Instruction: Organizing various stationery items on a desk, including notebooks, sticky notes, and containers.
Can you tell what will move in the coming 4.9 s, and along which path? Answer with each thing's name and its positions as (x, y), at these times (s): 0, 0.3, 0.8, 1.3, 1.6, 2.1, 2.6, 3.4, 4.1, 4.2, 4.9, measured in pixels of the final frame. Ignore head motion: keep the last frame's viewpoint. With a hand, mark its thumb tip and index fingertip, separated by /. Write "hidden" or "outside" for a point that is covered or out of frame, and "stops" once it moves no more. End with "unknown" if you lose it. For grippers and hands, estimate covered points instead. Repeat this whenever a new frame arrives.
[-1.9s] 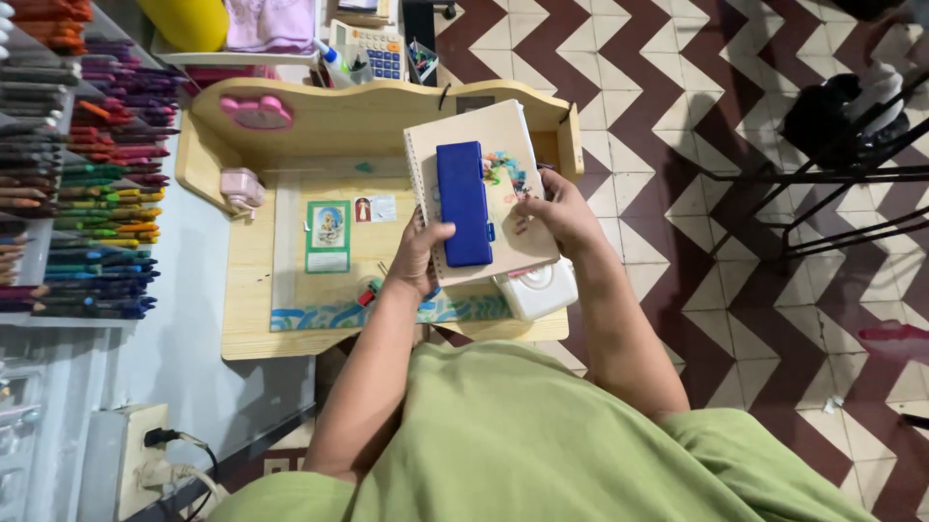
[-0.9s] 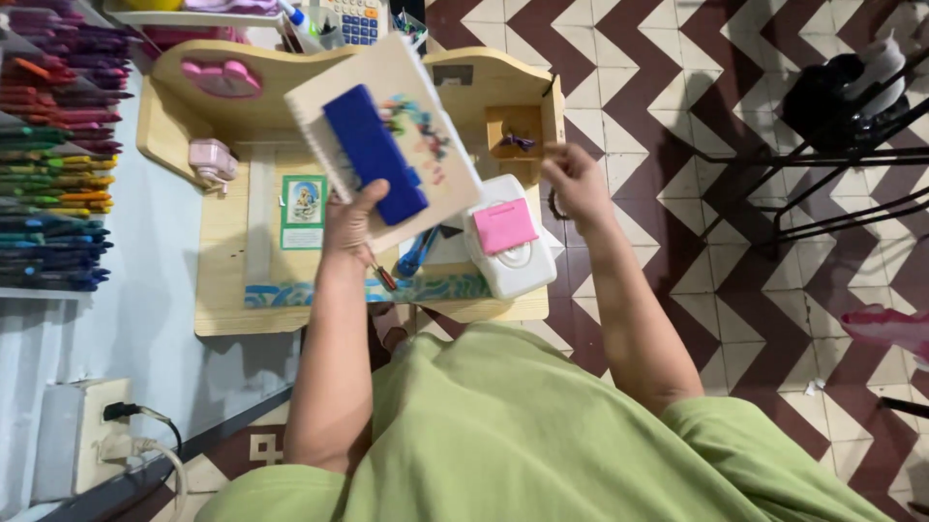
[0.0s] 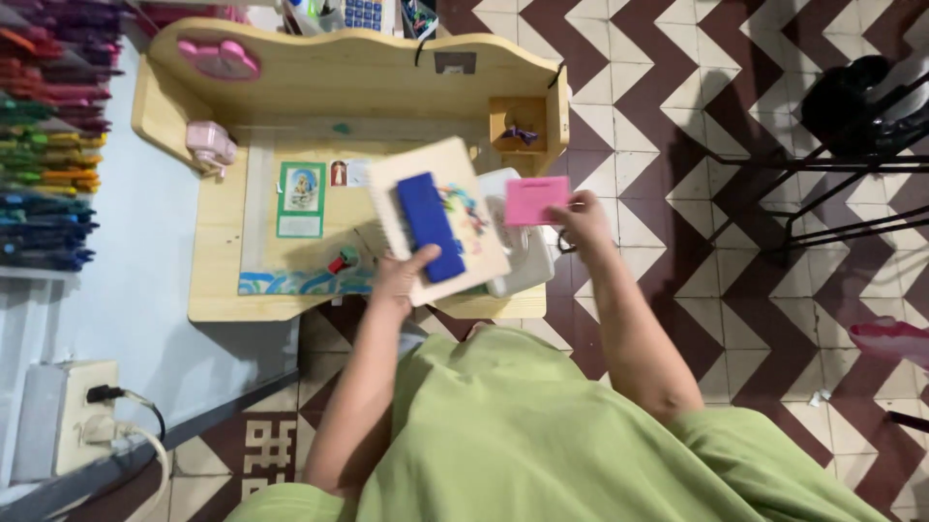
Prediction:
beige spiral notebook: (438, 220) (496, 230) (496, 234) (495, 234) (492, 231) (491, 229) (484, 227) (628, 189) (795, 113) (792, 83) outside
blue pencil case: (430, 228) (494, 233) (492, 237) (472, 245) (468, 241) (471, 231) (456, 221) (636, 169) (878, 73) (887, 33) outside
pink plastic stand: (536, 202) (571, 187) (543, 212) (511, 228) (507, 224) (507, 220) (502, 222) (660, 193) (827, 106) (821, 76) outside
dark beaded bracelet: (566, 241) (598, 237) (578, 244) (554, 259) (555, 265) (554, 268) (545, 280) hidden hidden hidden hidden
left hand: (436, 252)/(425, 230) (497, 253)/(486, 238) (478, 246)/(455, 236) (484, 247)/(455, 239) (477, 244)/(474, 245) (479, 239)/(480, 245) (462, 241)/(469, 255) (613, 203)/(602, 206) (808, 120)/(771, 135) (806, 90)/(773, 103) outside
right hand: (549, 208)/(563, 203) (592, 197)/(596, 191) (566, 209)/(569, 201) (527, 231)/(542, 218) (521, 226)/(522, 237) (521, 221)/(516, 235) (512, 233)/(509, 243) (668, 210)/(650, 221) (841, 115)/(806, 141) (835, 87)/(801, 116) outside

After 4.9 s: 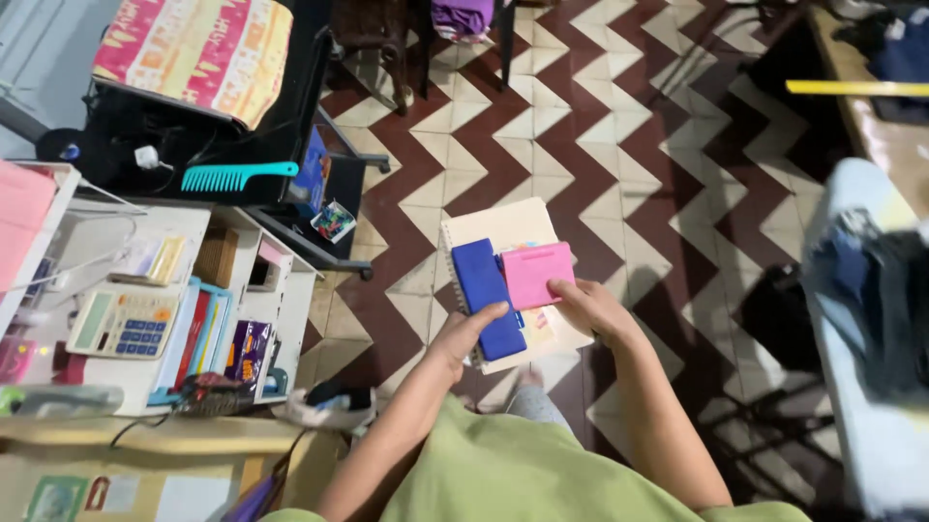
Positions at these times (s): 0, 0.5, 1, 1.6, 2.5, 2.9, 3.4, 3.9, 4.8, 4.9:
beige spiral notebook: (517, 284) (518, 139) (442, 59) outside outside outside outside stops
blue pencil case: (488, 297) (503, 149) (432, 60) outside outside outside outside stops
pink plastic stand: (539, 276) (534, 127) (451, 43) outside outside outside outside stops
left hand: (502, 306)/(505, 306) (520, 141)/(515, 154) (445, 47)/(445, 65) outside outside outside (287, 1)/(268, 3) outside outside outside
right hand: (554, 281)/(552, 292) (552, 115)/(552, 134) (467, 22)/(476, 46) outside outside outside outside outside outside outside

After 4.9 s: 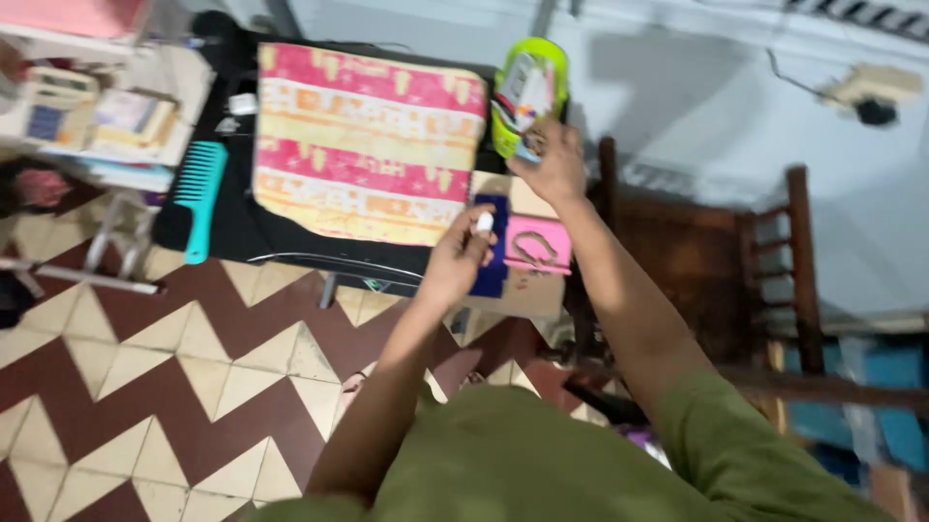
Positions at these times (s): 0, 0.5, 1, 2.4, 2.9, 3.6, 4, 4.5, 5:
small white tube: (483, 222) (439, 238) (292, 291) outside outside outside outside outside outside
light blue tube of colored pencils: (534, 144) (589, 145) (452, 177) outside outside outside outside outside outside
beige calculator with blue keys: (55, 106) (55, 106) (55, 106) (55, 106) (55, 106) (51, 107) (98, 104) stops
left hand: (486, 235)/(492, 211) (443, 247)/(443, 217) (310, 292)/(293, 249) outside outside outside outside outside outside
right hand: (514, 162)/(548, 111) (575, 155)/(608, 111) (423, 206)/(455, 116) outside outside outside (36, 143)/(35, 138) outside outside

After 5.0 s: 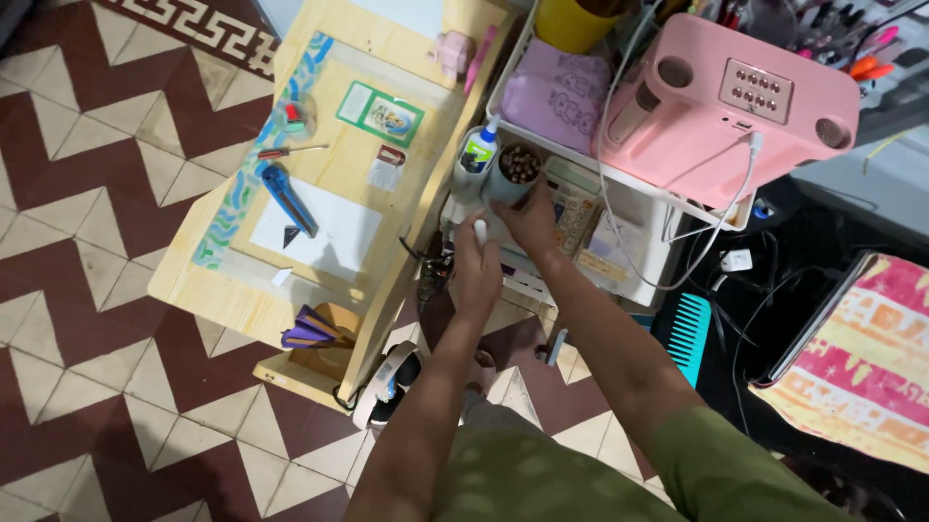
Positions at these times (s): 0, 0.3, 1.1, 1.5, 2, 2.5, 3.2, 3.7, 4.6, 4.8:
small white tube: (480, 231) (472, 233) (302, 368) (191, 447) (164, 435) (132, 373) outside outside outside outside
left hand: (491, 238)/(480, 212) (484, 236)/(476, 214) (316, 353)/(319, 331) (232, 414)/(232, 391) (214, 406)/(217, 376) (151, 379)/(145, 346) (24, 344)/(51, 316) outside outside outside
right hand: (492, 201)/(524, 164) (505, 217)/(530, 193) (369, 352)/(371, 340) (272, 421)/(276, 409) (235, 421)/(237, 403) (207, 363)/(209, 348) (80, 354)/(100, 339) outside outside outside

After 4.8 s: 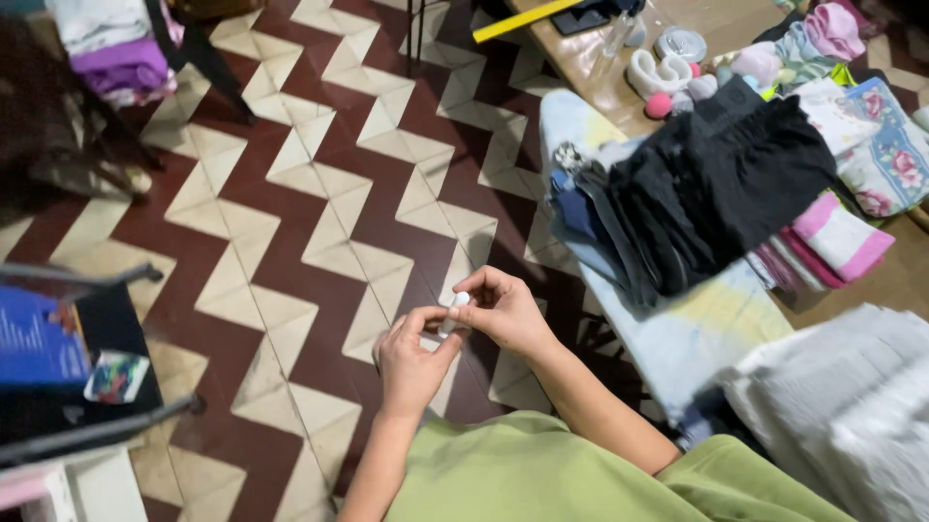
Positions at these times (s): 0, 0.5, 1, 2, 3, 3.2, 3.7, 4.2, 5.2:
small white tube: (456, 309) (331, 93) outside outside outside outside hidden hidden hidden
left hand: (459, 333)/(443, 316) (353, 151)/(350, 134) (396, 1)/outside outside outside outside outside (442, 125)/(454, 160) outside
right hand: (454, 308)/(458, 291) (348, 133)/(351, 116) (415, 6)/outside outside outside outside outside (444, 156)/(458, 159) outside

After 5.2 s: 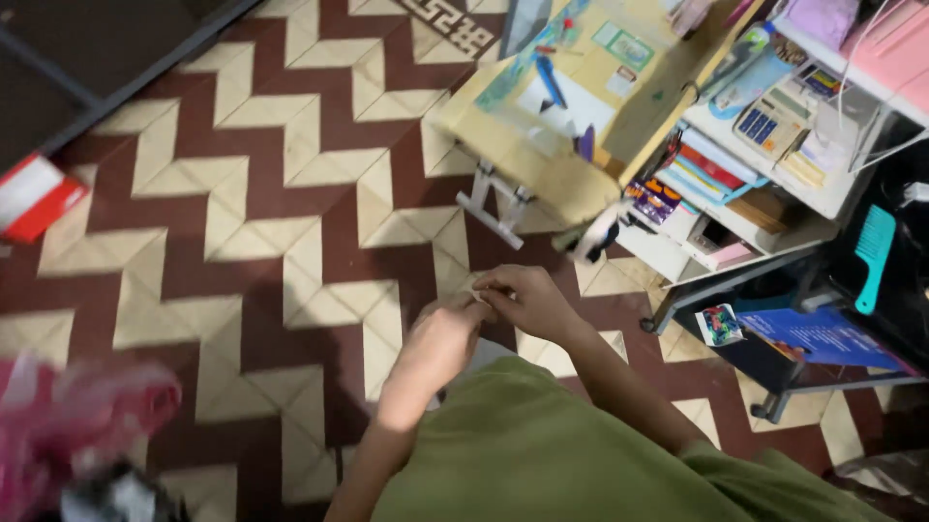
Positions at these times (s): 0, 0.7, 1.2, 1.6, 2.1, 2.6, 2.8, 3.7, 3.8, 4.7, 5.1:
clear plastic tray: hidden hidden hidden hidden hidden hidden hidden (680, 70) (657, 55) (626, 20) (536, 63)
left hand: (475, 325)/(490, 313) (431, 86)/(454, 53) outside (470, 13)/(511, 22) (543, 2)/outside (583, 38)/(623, 31) (620, 66)/(651, 58) (662, 79)/(661, 87) (647, 71)/(645, 76) outside (530, 37)/(532, 44)
right hand: (485, 294)/(477, 285) (454, 40)/(455, 11) outside (634, 188)/(635, 249) (591, 37)/(614, 36) (582, 32)/(623, 48) (585, 15)/(618, 33) (578, 16)/(595, 37) (584, 11)/(603, 32) (582, 15)/(585, 32) (529, 54)/(525, 51)

